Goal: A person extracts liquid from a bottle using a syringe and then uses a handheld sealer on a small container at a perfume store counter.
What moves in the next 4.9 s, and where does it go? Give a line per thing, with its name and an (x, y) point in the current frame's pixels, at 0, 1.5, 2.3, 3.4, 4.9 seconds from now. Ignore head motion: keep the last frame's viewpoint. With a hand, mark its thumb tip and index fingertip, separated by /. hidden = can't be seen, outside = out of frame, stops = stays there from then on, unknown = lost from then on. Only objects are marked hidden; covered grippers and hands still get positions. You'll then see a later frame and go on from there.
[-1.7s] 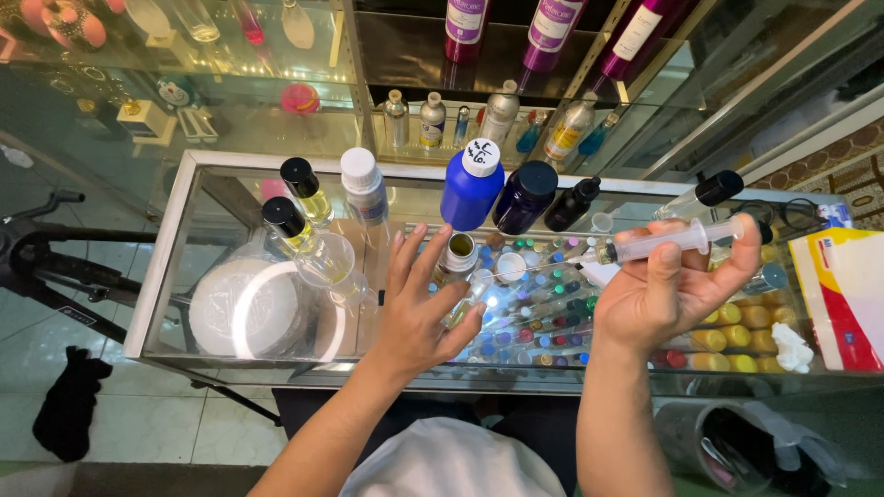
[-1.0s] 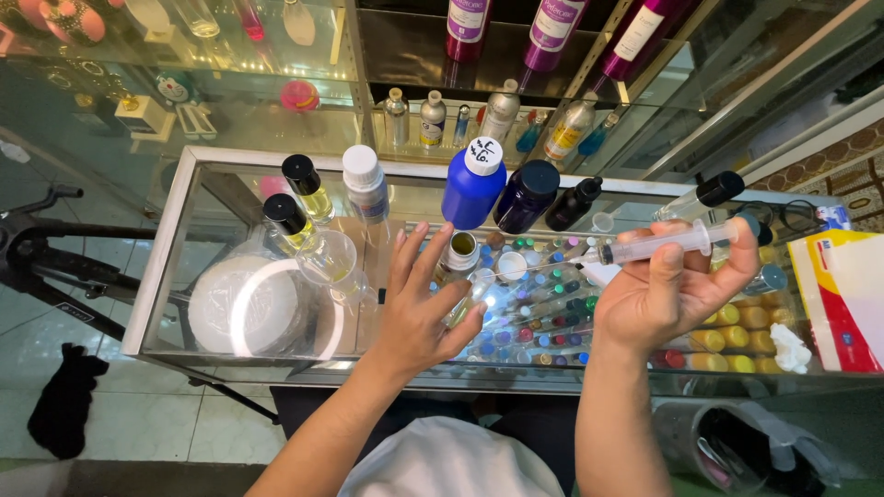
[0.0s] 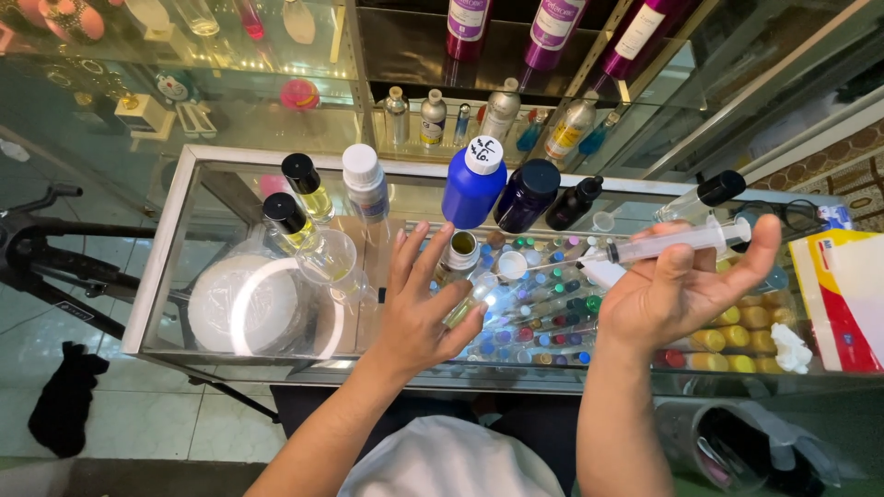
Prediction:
clear plastic syringe: (671, 243) (578, 285) (590, 292) stops
small clear graduated cylinder: (471, 300) (474, 297) (478, 302) (518, 301) (533, 294)
clear plastic measuring cup: (331, 262) (331, 262) (331, 262) (331, 264) (453, 297)
left hand: (483, 302)/(470, 294) (492, 303)/(476, 287) (496, 311)/(478, 298) (370, 288)/(295, 262) (458, 316)/(440, 282)
right hand: (679, 246)/(765, 228) (577, 298)/(579, 284) (499, 324)/(505, 297) (503, 305)/(527, 283) (517, 294)/(538, 285)

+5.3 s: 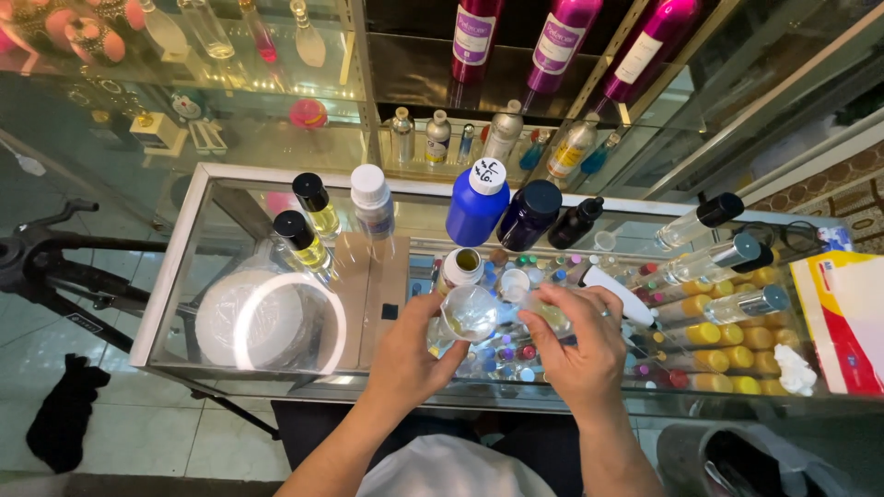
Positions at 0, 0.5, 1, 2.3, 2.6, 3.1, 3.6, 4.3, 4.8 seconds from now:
right hand: (519, 312)/(543, 292) (532, 309)/(536, 301) (550, 301)/(543, 298) stops

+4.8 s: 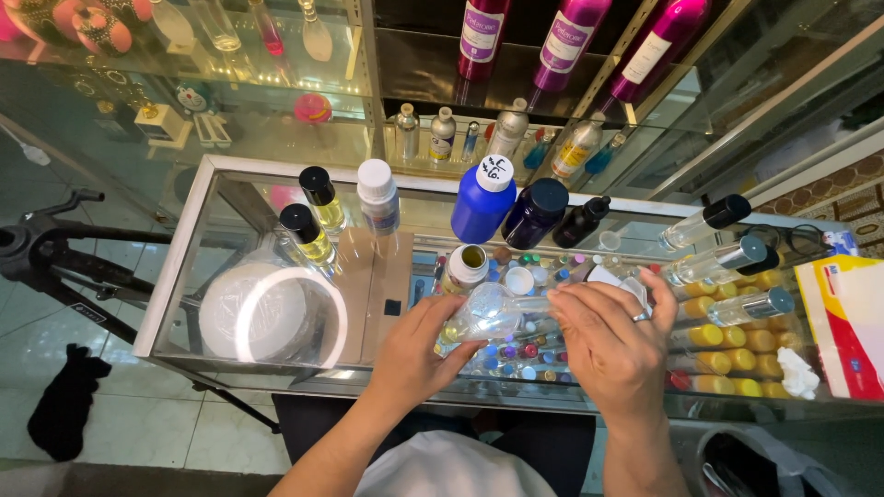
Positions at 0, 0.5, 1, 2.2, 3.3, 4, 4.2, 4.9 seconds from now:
right hand: (558, 298)/(552, 296) (557, 297)/(552, 297) (558, 297)/(552, 298) (557, 299)/(551, 300) (558, 298)/(551, 302) (559, 298)/(550, 302) (570, 299)/(550, 301) (548, 307)/(535, 305)

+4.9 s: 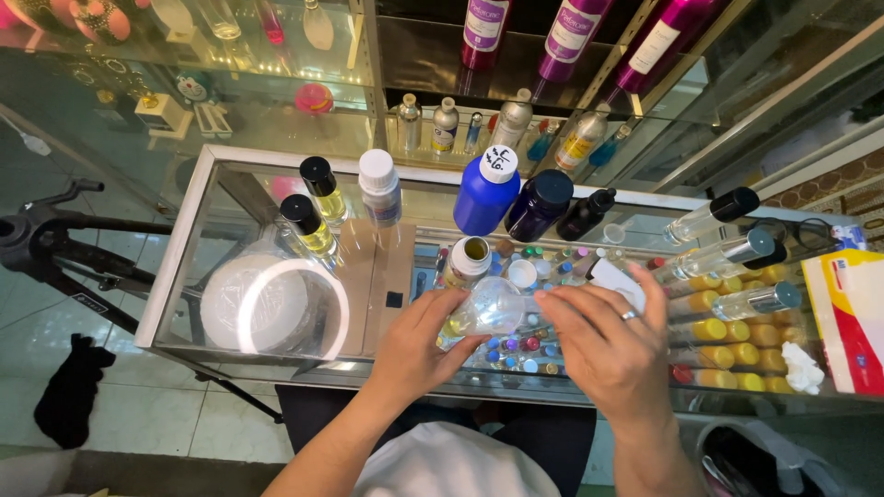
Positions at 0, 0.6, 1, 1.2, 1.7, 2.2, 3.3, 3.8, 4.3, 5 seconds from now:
small clear graduated cylinder: (533, 302) (534, 301) (529, 304) (633, 279) (680, 246) (672, 246) stops
clear plastic measuring cup: (488, 309) (487, 309) (484, 308) (479, 314) (477, 315) (476, 317) (475, 312) (476, 312) (478, 312) (503, 328)
white handheld electric mixer: (617, 280) (617, 280) (617, 280) (617, 280) (617, 280) (617, 280) (630, 277) (663, 278) (620, 283) (699, 284)
right hand: (550, 301)/(538, 298) (556, 295)/(537, 299) (535, 312)/(539, 299) (618, 283)/(631, 269) (654, 254)/(680, 247) (640, 295)/(655, 290) (620, 305)/(634, 277) (657, 313)/(688, 266) (662, 306)/(688, 250) (678, 309)/(796, 288)

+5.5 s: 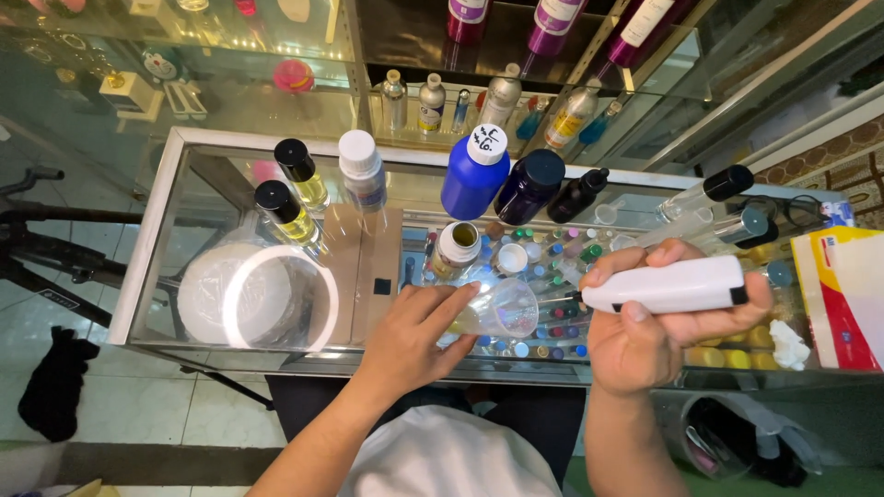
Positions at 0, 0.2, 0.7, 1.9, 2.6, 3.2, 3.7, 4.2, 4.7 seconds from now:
white handheld electric mixer: (664, 286) (653, 286) (627, 297) (628, 305) (582, 303) (615, 301) (579, 302) (632, 309) (584, 303)
right hand: (631, 296)/(742, 285) (622, 294)/(747, 279) (602, 304)/(689, 291) (600, 310)/(705, 297) (557, 311)/(628, 291) (589, 308)/(678, 292) (554, 307)/(643, 288) (604, 314)/(716, 302) (556, 307)/(648, 289)

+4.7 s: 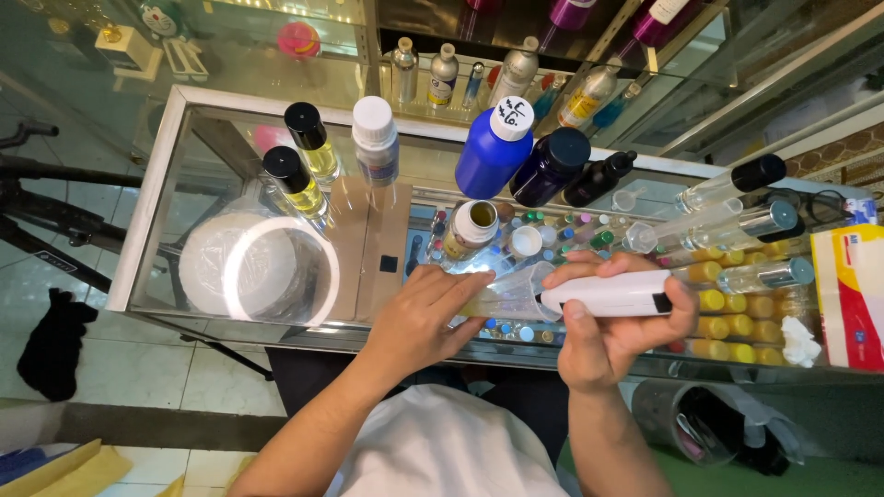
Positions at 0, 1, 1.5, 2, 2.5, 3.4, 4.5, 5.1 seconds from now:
white handheld electric mixer: (608, 294) (606, 294) (648, 301) (614, 292) (631, 296) (600, 292) (600, 294) (663, 303)
right hand: (576, 296)/(680, 283) (577, 303)/(661, 283) (617, 302)/(727, 304) (587, 300)/(673, 283) (602, 300)/(693, 292) (572, 300)/(651, 280) (570, 296)/(670, 281) (633, 301)/(740, 303)

